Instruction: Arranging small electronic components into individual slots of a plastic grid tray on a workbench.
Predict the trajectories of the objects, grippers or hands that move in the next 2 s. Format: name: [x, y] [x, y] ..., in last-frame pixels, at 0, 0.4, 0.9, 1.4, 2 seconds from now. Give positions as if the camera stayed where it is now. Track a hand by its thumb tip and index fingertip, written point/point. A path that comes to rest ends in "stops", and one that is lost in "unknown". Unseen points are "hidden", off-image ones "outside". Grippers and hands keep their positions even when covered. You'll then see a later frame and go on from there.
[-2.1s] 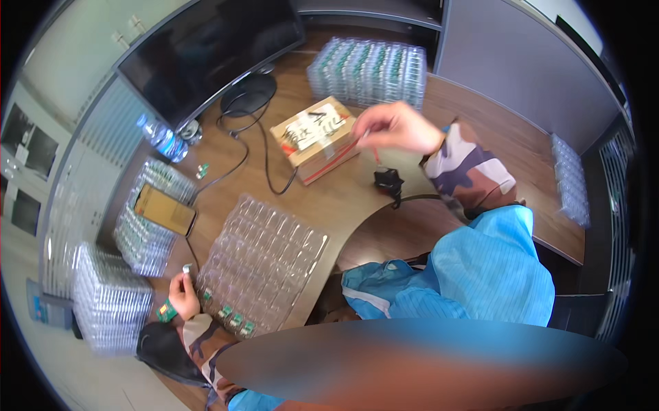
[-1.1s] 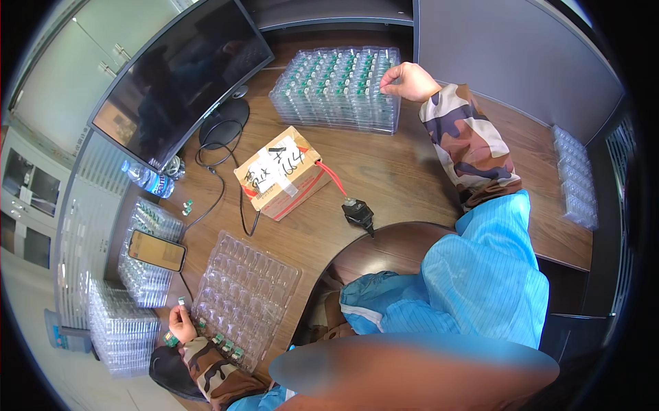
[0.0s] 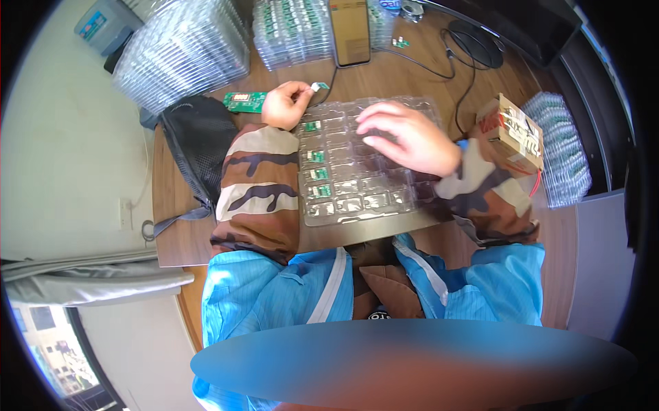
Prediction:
right hand: [372, 140]/[367, 132] [313, 135]/[312, 103] [324, 137]/[321, 99] [322, 138]/[318, 98] [325, 133]/[319, 103]

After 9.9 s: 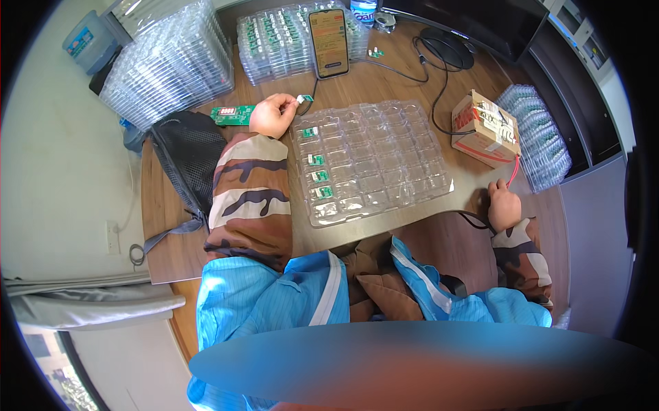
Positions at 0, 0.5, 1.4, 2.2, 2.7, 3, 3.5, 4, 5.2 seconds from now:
small green circuit board: [306, 98] [307, 98] hidden hidden hidden hidden hidden hidden [354, 103]
small green circuit board: [310, 132] [310, 132] [310, 132] [303, 99] [307, 89] [312, 81] [302, 89] stops
right hand: [495, 202]/[495, 193] [335, 91]/[337, 92] [328, 111]/[328, 108] [305, 106]/[303, 105] [305, 90]/[303, 88] [307, 86]/[301, 80] [303, 88]/[297, 84] [304, 92]/[299, 86] [438, 163]/[439, 153]

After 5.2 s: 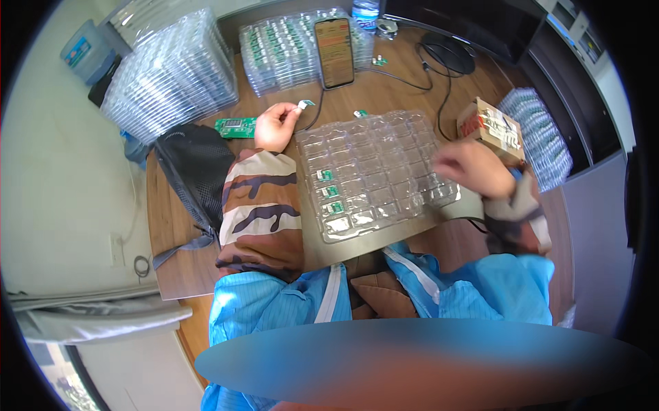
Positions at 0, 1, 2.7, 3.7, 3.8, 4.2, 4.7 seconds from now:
small green circuit board: [360, 113] [360, 113] [360, 113] [360, 113] [360, 113] [360, 113] [397, 117]
right hand: [444, 172]/[445, 162] [498, 209]/[498, 200] [500, 209]/[499, 202] [333, 65]/[342, 53] [330, 66]/[341, 53] [356, 84]/[361, 78] [359, 116]/[362, 111]

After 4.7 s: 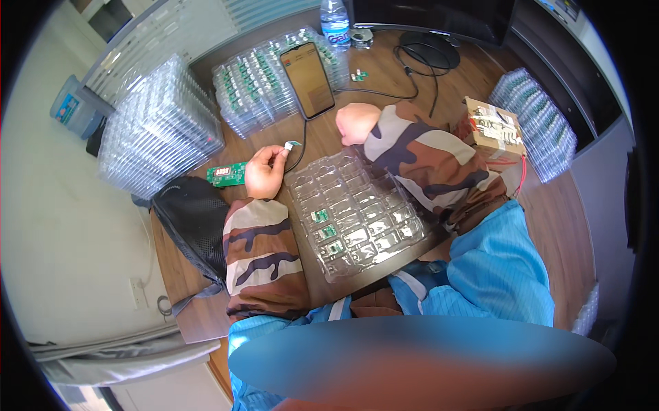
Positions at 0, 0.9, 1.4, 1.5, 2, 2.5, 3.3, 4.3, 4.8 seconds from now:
small green circuit board: [382, 139] [468, 142] [565, 152] [565, 151] [565, 152] hidden hidden hidden hidden
small green circuit board: [293, 144] [282, 146] [276, 145] [277, 145] [278, 146] [288, 143] [300, 142] stops
small green circuit board: [319, 216] [319, 216] [319, 216] [319, 216] [319, 216] [319, 216] [314, 214] [308, 187] [307, 190]
white test cable connector: [287, 147] [277, 148] [272, 148] [271, 148] [273, 148] [283, 147] [295, 145] stops
left hand: [285, 152]/[283, 151] [274, 153]/[273, 153] [270, 153]/[270, 154] [270, 153]/[270, 154] [271, 151]/[270, 153] [282, 152]/[278, 151] [291, 148]/[290, 147] stops
right hand: [347, 141]/[350, 134] [477, 150]/[475, 141] [565, 153]/[565, 148] [565, 152]/[565, 148] [566, 152]/[567, 149] [565, 129]/[564, 123] [319, 217]/[317, 212] [306, 194]/[297, 189] [307, 198]/[299, 192]

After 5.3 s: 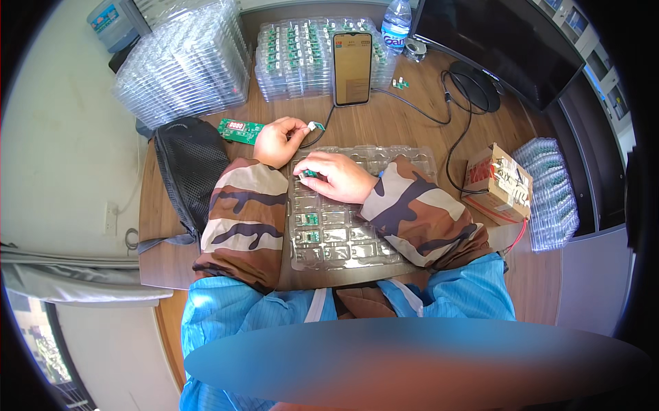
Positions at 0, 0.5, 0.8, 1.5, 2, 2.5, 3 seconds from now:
right hand: [307, 182]/[300, 174] [305, 190]/[302, 181] [307, 185]/[307, 178] [336, 124]/[327, 124] [343, 119]/[334, 120] stops

